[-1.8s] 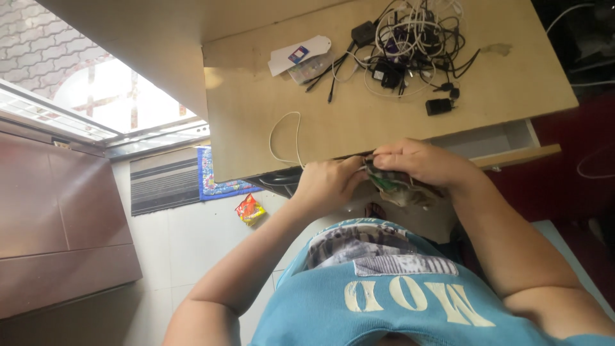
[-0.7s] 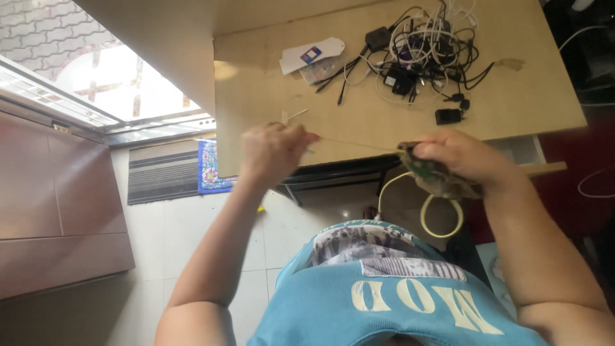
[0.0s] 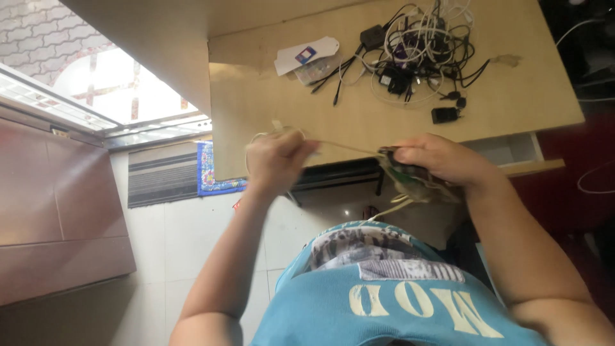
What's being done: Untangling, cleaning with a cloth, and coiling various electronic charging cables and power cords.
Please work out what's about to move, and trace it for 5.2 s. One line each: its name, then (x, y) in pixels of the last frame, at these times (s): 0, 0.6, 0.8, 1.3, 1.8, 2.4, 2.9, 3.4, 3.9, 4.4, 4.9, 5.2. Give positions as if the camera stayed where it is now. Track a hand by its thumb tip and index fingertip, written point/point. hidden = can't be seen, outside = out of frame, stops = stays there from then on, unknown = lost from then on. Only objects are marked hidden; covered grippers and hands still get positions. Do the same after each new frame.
cream-white cable: (341, 146) (272, 138) (231, 152) (155, 151) (314, 112) (389, 189) (406, 207) (391, 209) (403, 155) (439, 186) (432, 158) (419, 159)
red plaid cloth: (415, 180) (453, 169) (471, 170) (404, 122) (372, 96) stops
left hand: (318, 143)/(300, 154) (130, 138)/(132, 170) (28, 157)/(44, 166) (90, 138)/(97, 164) (309, 108)/(288, 127) (355, 140)/(362, 150) (402, 170)/(406, 170) (390, 165)/(393, 170) (362, 158)/(387, 146) (429, 179)/(441, 183) (416, 165)/(431, 176) (384, 141)/(407, 142)
right hand: (399, 157)/(384, 166) (445, 147)/(431, 154) (457, 149)/(445, 158) (398, 98)/(389, 103) (334, 131)/(320, 137) (446, 209)/(440, 221) (415, 203)/(422, 178) (416, 189)/(411, 186) (444, 189)/(435, 185) (465, 170)/(457, 165) (460, 136)/(444, 133) (443, 175)/(425, 172)

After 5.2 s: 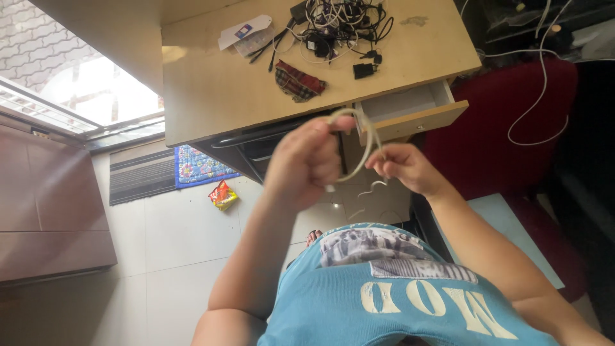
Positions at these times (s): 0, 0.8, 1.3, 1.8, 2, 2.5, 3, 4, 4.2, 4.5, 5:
cream-white cable: (363, 144) (394, 170) (361, 163) (364, 174) (374, 177) (368, 175) (365, 174) (292, 146) (298, 143) (370, 169) (368, 188)
left hand: (320, 126)/(342, 126) (363, 169)/(370, 182) (331, 148)/(343, 162) (335, 154)/(342, 171) (341, 163)/(346, 176) (340, 168)/(348, 178) (342, 181)/(352, 188) (247, 130)/(261, 114) (301, 134)/(297, 114) (346, 156)/(373, 148) (341, 164)/(356, 173)
right hand: (390, 160)/(376, 158) (429, 97)/(425, 101) (392, 139)/(371, 131) (397, 126)/(388, 127) (398, 127)/(392, 127) (405, 151)/(380, 164) (384, 153)/(376, 152) (384, 202)/(372, 199) (374, 225)/(362, 216) (387, 139)/(380, 134) (380, 146)/(367, 149)

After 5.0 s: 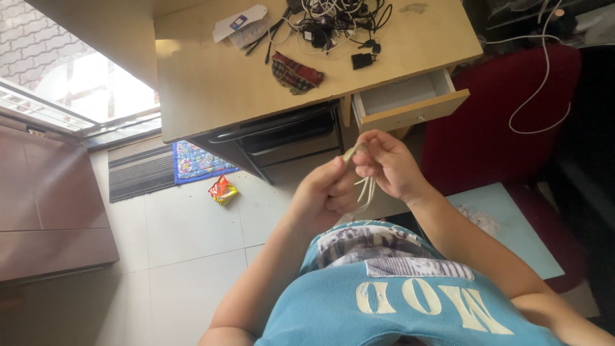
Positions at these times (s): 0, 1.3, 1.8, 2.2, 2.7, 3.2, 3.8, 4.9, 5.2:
cream-white cable: (363, 181) (353, 202) (351, 183) (356, 183) (283, 138) (295, 115) (351, 170) (398, 211) (393, 189)
left hand: (335, 157)/(350, 166) (343, 161)/(349, 182) (339, 159)/(357, 175) (341, 154)/(346, 168) (246, 126)/(248, 128) (300, 121)/(302, 123) (309, 134)/(328, 150) (387, 157)/(403, 190) (378, 168)/(383, 154)
right hand: (375, 138)/(362, 141) (348, 179)/(344, 162) (362, 155)/(348, 153) (357, 149)/(346, 150) (382, 175)/(375, 173) (367, 216)/(350, 196) (378, 130)/(370, 132) (394, 187)/(400, 176) (393, 154)/(392, 159)

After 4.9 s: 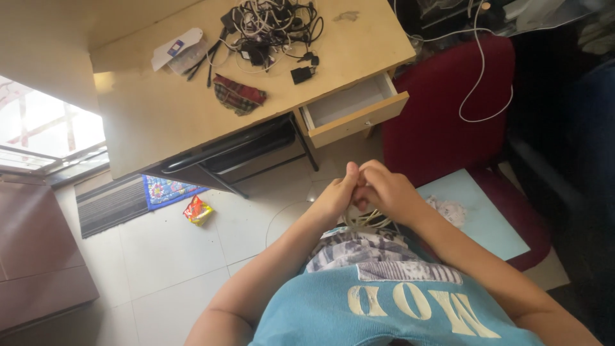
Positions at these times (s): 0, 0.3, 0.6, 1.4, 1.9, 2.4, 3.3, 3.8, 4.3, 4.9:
cream-white cable: (365, 217) (360, 194) (343, 172) (356, 119) (355, 128) (354, 135) (354, 141) (338, 133) hidden hidden
wooden desk drawer: (353, 110) (353, 110) (353, 110) (352, 110) (356, 118) (356, 118) (356, 118) (365, 130) (373, 134) (353, 152)
left hand: (349, 165)/(369, 195) (342, 177)/(346, 162) (326, 150)/(333, 141) (351, 142)/(341, 148) (346, 142)/(330, 133) (343, 121)/(342, 117) (340, 128)/(339, 127) (355, 152)/(347, 134) (350, 163)/(345, 153) (348, 146)/(343, 142)
right hand: (358, 194)/(362, 182) (357, 160)/(357, 165) (349, 141)/(344, 147) (366, 110)/(364, 112) (363, 120)/(362, 126) (355, 123)/(357, 131) (352, 130)/(349, 121) (351, 122)/(350, 114) (348, 114)/(350, 104) (357, 141)/(349, 137)

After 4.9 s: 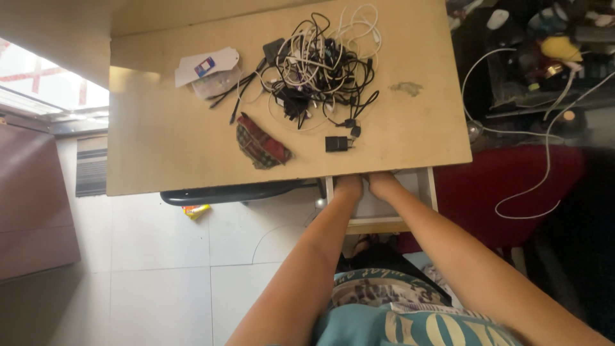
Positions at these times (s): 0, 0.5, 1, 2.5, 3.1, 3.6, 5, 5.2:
white cable with green-marked plug: hidden hidden (272, 59) (375, 79) (212, 86) (291, 132) (294, 143) (294, 143)
white charging cable: hidden hidden hidden hidden hidden hidden (25, 49) (48, 74)
left hand: (359, 180)/(355, 173) (327, 205)/(326, 186) (287, 125)/(287, 115) (289, 91)/(295, 87) outside (263, 125)/(263, 91) (271, 28)/(277, 23) (286, 64)/(287, 60)
right hand: (370, 179)/(362, 172) (350, 202)/(347, 190) (305, 58)/(314, 48) (558, 73)/(528, 90) (382, 100)/(363, 109) (341, 116)/(338, 124) (326, 56)/(322, 28) (335, 62)/(326, 57)

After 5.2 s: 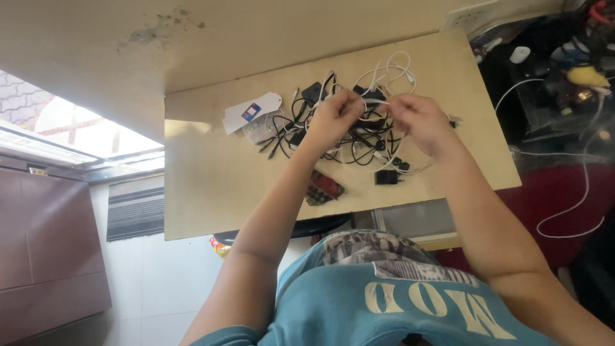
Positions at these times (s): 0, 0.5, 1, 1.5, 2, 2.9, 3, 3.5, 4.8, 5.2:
white charging cable: (375, 102) (466, 69) (448, 83) (436, 96) stops
long black cable: hidden hidden hidden (332, 79) (283, 51) (273, 108) (293, 112) (289, 105) stops
short black cable: hidden hidden hidden hidden hidden (354, 93) (364, 32) (405, 42) (275, 135) (241, 139)
left hand: (358, 106)/(357, 102) (354, 81)/(352, 79) (359, 172)/(350, 150) (322, 95)/(325, 76) (235, 9)/(236, 4) (259, 116)/(259, 104) (284, 123)/(270, 108) (340, 121)/(338, 94) (261, 171)/(265, 170) (251, 178)/(249, 180)
right hand: (398, 101)/(389, 98) (608, 65)/(573, 91) (474, 40)/(474, 53) (384, 93)/(394, 97) (369, 102)/(380, 70) (361, 90)/(359, 88) (372, 34)/(369, 33) (415, 23)/(409, 24) (283, 117)/(282, 113) (267, 145)/(266, 135)

